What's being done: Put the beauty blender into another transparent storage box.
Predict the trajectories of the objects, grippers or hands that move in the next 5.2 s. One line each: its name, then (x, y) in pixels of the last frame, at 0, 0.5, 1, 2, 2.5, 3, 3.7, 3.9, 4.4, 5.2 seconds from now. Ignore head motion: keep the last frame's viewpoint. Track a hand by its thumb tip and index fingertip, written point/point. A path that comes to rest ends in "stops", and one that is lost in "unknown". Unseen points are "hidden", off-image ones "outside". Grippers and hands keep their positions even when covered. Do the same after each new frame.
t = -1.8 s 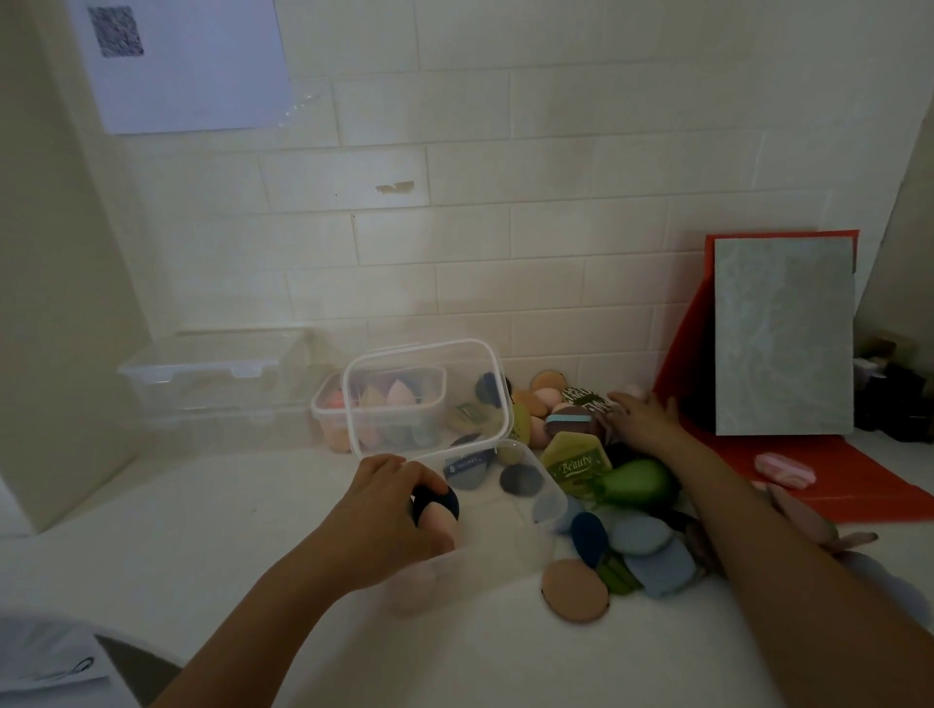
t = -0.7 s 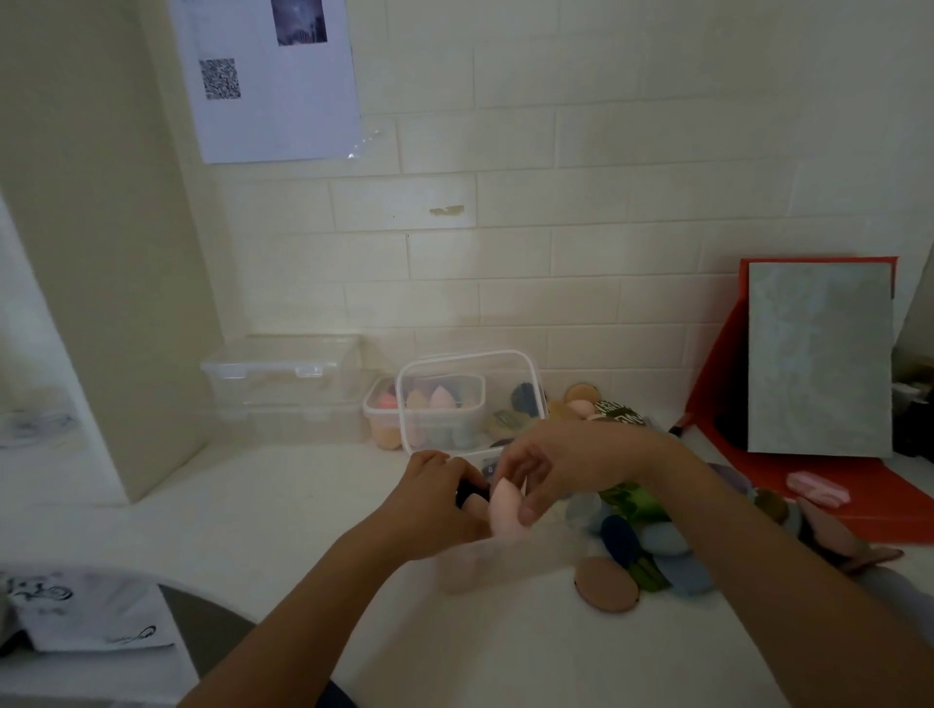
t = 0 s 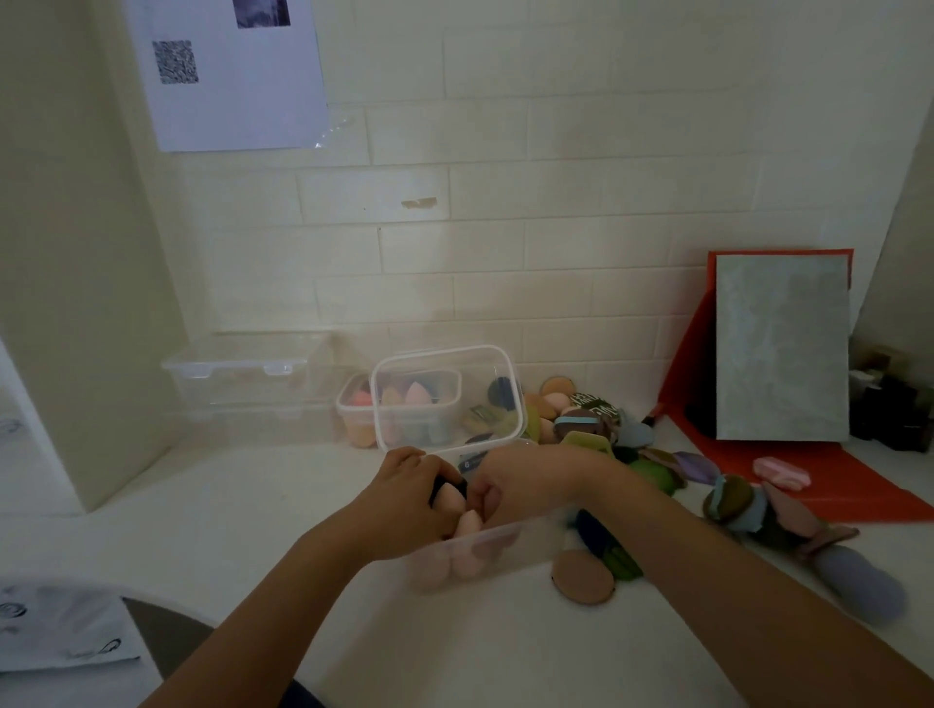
clear box with white-rimmed hinged lid: (482, 528) (464, 542) (459, 519) (459, 506) (451, 513) (448, 516) (451, 511) stops
pink beauty blender: (468, 543) (449, 568) (441, 548) stops
pink beauty blender: hidden hidden hidden (554, 424) (472, 449) (455, 478) stops
pink beauty blender: hidden hidden hidden (559, 452) (559, 452) (559, 452) (559, 452) (559, 452) (557, 453) (523, 405)
left hand: (461, 503)/(468, 472) (463, 517)/(458, 499) (445, 517)/(443, 482) (450, 506)/(473, 484) (454, 496)/(452, 503) (452, 499)/(454, 473) (452, 505)/(474, 464) stops
right hand: (473, 539)/(474, 536) (470, 543)/(451, 540) (572, 397)/(566, 388) (549, 427)/(548, 416) (461, 463)/(453, 433) (458, 472)/(451, 469) (465, 450)/(450, 433) (523, 405)/(517, 400) (546, 475)/(539, 449) (501, 408)/(516, 413)

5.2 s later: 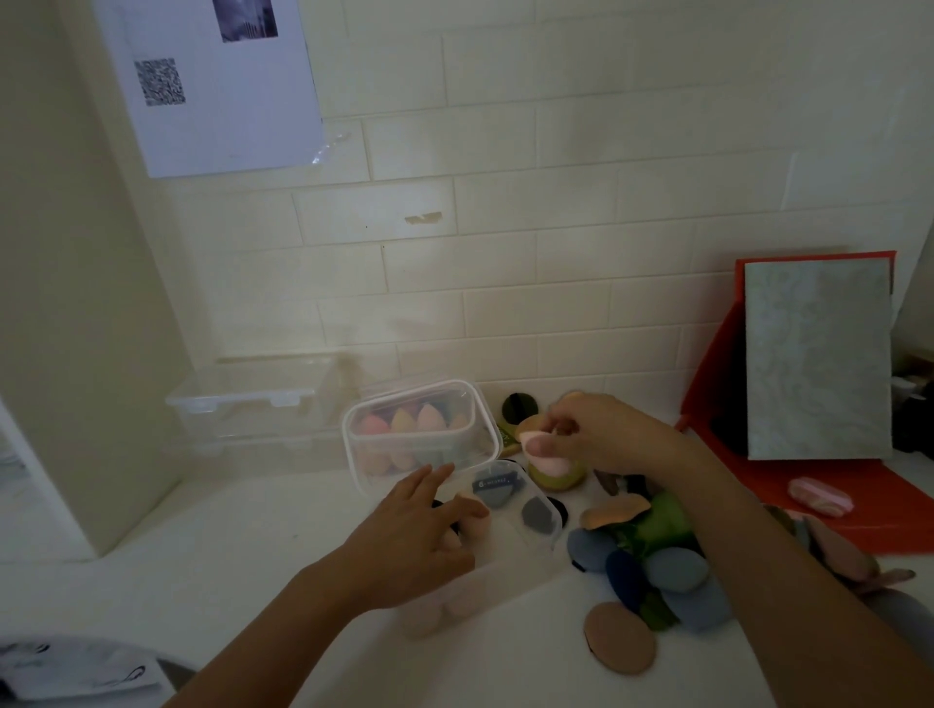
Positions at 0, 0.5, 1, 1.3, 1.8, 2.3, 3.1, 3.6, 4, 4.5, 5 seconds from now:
pink beauty blender: (546, 453) (478, 536) (472, 534) (471, 538) (472, 541) (468, 541) hidden hidden hidden hidden hidden
pink beauty blender: (595, 440) (595, 440) (595, 440) (595, 440) (588, 441) (555, 406) (481, 535) (492, 561) (500, 582) stops
navy blue beauty blender: (621, 459) (621, 459) (621, 459) (621, 459) (621, 459) (621, 459) (621, 459) (621, 459) (620, 461) (620, 463) (493, 468)
left hand: (473, 549)/(491, 503) (484, 547)/(482, 496) (497, 554)/(501, 506) (491, 553)/(504, 519) (480, 550)/(501, 516) (477, 550)/(500, 516) (481, 551)/(492, 520) (477, 534)/(499, 528) (486, 521)/(479, 540) (484, 529)/(493, 534) (493, 538)/(494, 542)
right hand: (520, 444)/(536, 447) (471, 517)/(472, 504) (468, 540)/(478, 513) (474, 540)/(476, 503) (586, 443)/(586, 423) (539, 402)/(540, 388) (486, 551)/(465, 517) (481, 528)/(494, 539) (520, 470)/(509, 473) (629, 452)/(603, 422) (494, 472)/(476, 442)

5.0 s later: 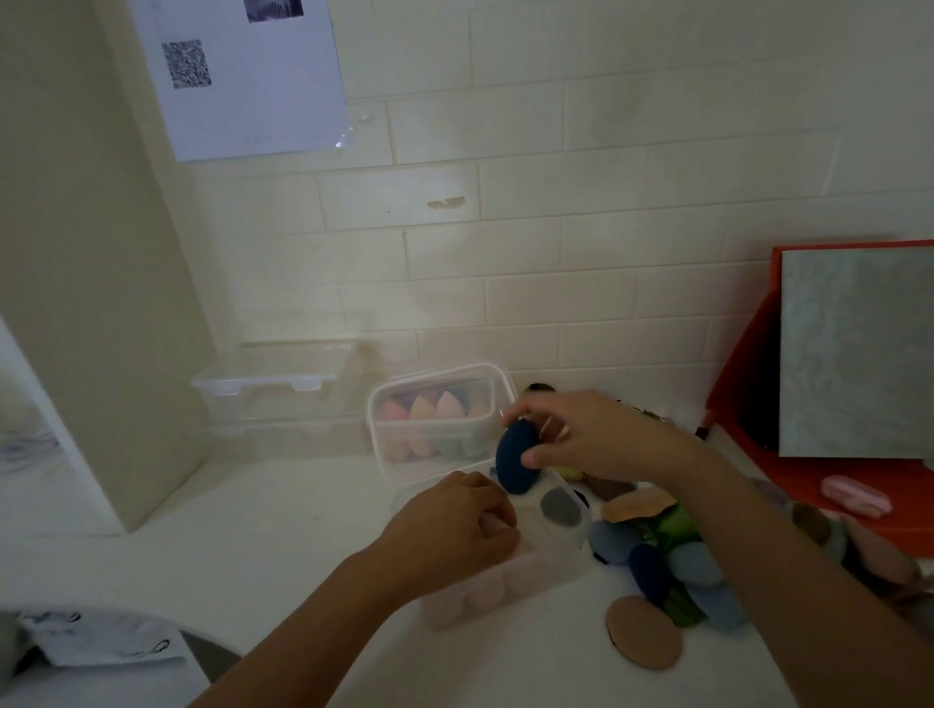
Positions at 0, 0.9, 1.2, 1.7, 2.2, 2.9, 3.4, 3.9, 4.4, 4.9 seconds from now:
navy blue beauty blender: (517, 455) (526, 500) (526, 503) (528, 502) (529, 502) (521, 494) (515, 489) stops
pink beauty blender: (592, 418) (592, 418) (592, 418) (587, 424) (576, 409) (531, 524) stops
left hand: (514, 526)/(515, 530) (520, 524)/(539, 488) (524, 525)/(543, 501) (522, 517)/(543, 500) (523, 524)/(544, 495) (514, 534)/(524, 531) (518, 536)/(540, 517) stops
right hand: (516, 460)/(498, 430) (528, 470)/(550, 441) (581, 403)/(586, 383) (593, 431)/(589, 407) (575, 436)/(551, 406) (528, 535)/(514, 500) (554, 423)/(558, 410) (565, 443)/(546, 429) (556, 439)/(543, 415) (531, 427)/(529, 407)

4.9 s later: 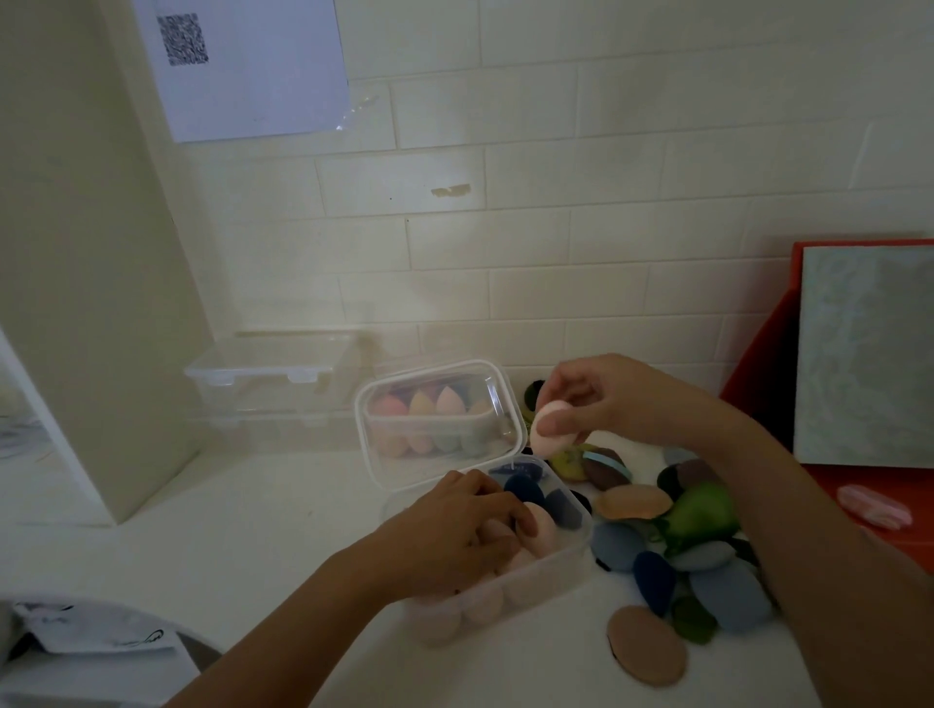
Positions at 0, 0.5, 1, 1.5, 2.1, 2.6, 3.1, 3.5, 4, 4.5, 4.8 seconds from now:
clear box with white-rimmed hinged lid: (489, 552) (489, 552) (487, 551) (485, 551) (489, 552) (473, 541) (456, 548) (453, 548) (457, 539) (442, 478) (448, 369)
pink beauty blender: (536, 528) (513, 534) (513, 534) (513, 534) (513, 534) (513, 534) (513, 534) hidden hidden hidden hidden
pink beauty blender: (552, 429) (537, 489) (548, 523) (549, 548) (546, 550) (546, 550) hidden hidden hidden hidden hidden
left hand: (519, 540)/(540, 526) (514, 544)/(534, 525) (517, 549)/(538, 513) (517, 542)/(541, 528) (519, 526)/(531, 517) (325, 397)/(373, 411) (431, 551)/(430, 467) (453, 635)/(424, 464) (446, 615)/(428, 464) (426, 561)/(409, 436) (430, 421)/(429, 319)
right hand: (533, 427)/(532, 406) (528, 493)/(504, 458) (542, 528)/(524, 503) (543, 514)/(555, 524) (513, 508)/(533, 461) (514, 588)/(548, 445) (502, 599)/(512, 438) (488, 634)/(466, 506) (495, 584)/(465, 505) (483, 531)/(532, 433) (480, 495)/(510, 440)

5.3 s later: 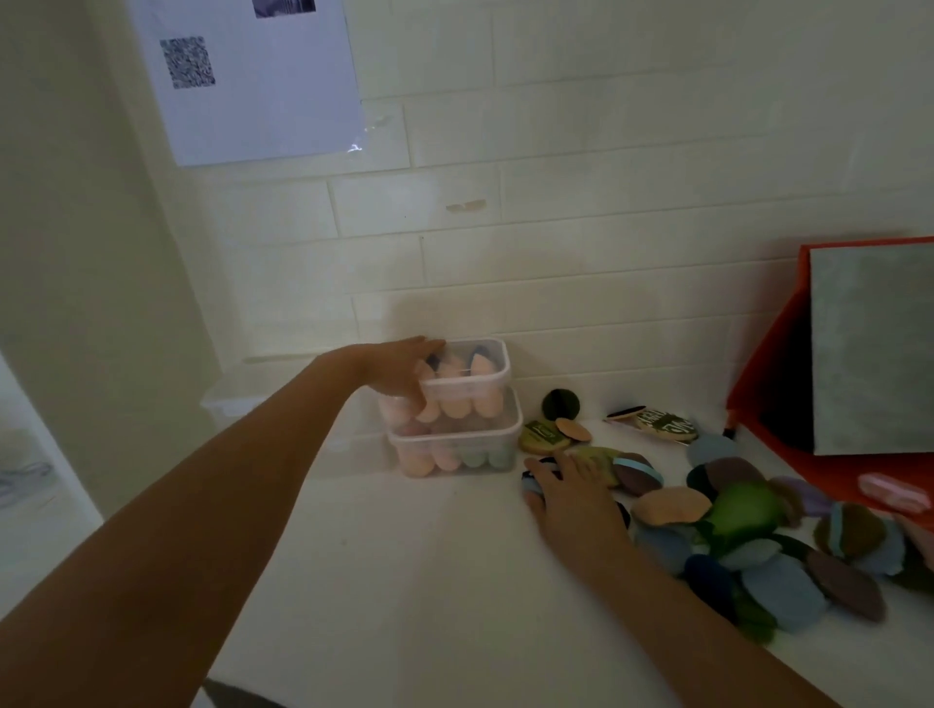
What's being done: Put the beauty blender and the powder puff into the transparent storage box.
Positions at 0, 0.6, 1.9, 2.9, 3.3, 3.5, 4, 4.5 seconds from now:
clear storage box with latches: (255, 394) (255, 394) (475, 593) (546, 653) (568, 684) (562, 689) (511, 654) (504, 627)
left hand: (429, 417)/(444, 358) (446, 419)/(441, 338) (454, 592)/(448, 564) (472, 632)/(452, 581) (503, 694)/(471, 602) outside/(487, 594) (402, 468)/(406, 480) (402, 514)/(359, 478)
right hand: (526, 481)/(528, 450) (521, 483)/(533, 439) (499, 671)/(478, 507) (624, 621)/(618, 568) (627, 644)/(625, 548) (604, 700)/(608, 561) (599, 647)/(590, 578) (609, 621)/(588, 563)

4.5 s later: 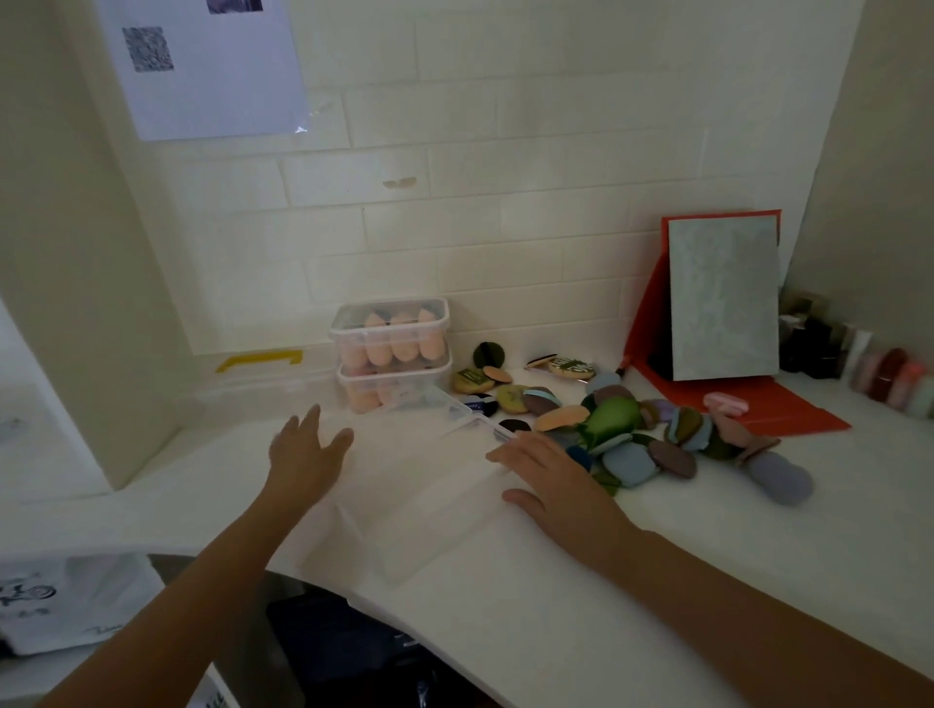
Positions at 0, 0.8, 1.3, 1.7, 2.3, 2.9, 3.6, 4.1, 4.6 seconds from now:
clear storage box with latches: (423, 496) (449, 467) (449, 467) (449, 467) (454, 477) (447, 463) stops
green avocado-shaped powder puff: (611, 420) (611, 420) (611, 420) (611, 420) (611, 420) (611, 420) (628, 379) (655, 436) (664, 483)
small olive round powder puff: (687, 426) (688, 429) (686, 435) (690, 438) (682, 438) (682, 384) (719, 398) (712, 423) (710, 477)
left hand: (346, 427)/(311, 405) (475, 500)/(472, 489) (478, 492)/(476, 487) (478, 493)/(465, 505) (480, 481)/(463, 515) (540, 438)/(541, 423) (648, 396)/(613, 376) (661, 455)/(631, 417) (652, 489)/(650, 472)
right hand: (501, 487)/(487, 450) (683, 419)/(704, 416) (684, 464)/(681, 435) (685, 456)/(671, 410) (678, 455)/(670, 402) (658, 394)/(664, 374) (685, 381)/(675, 395) (665, 414)/(657, 399) (647, 508)/(656, 469)

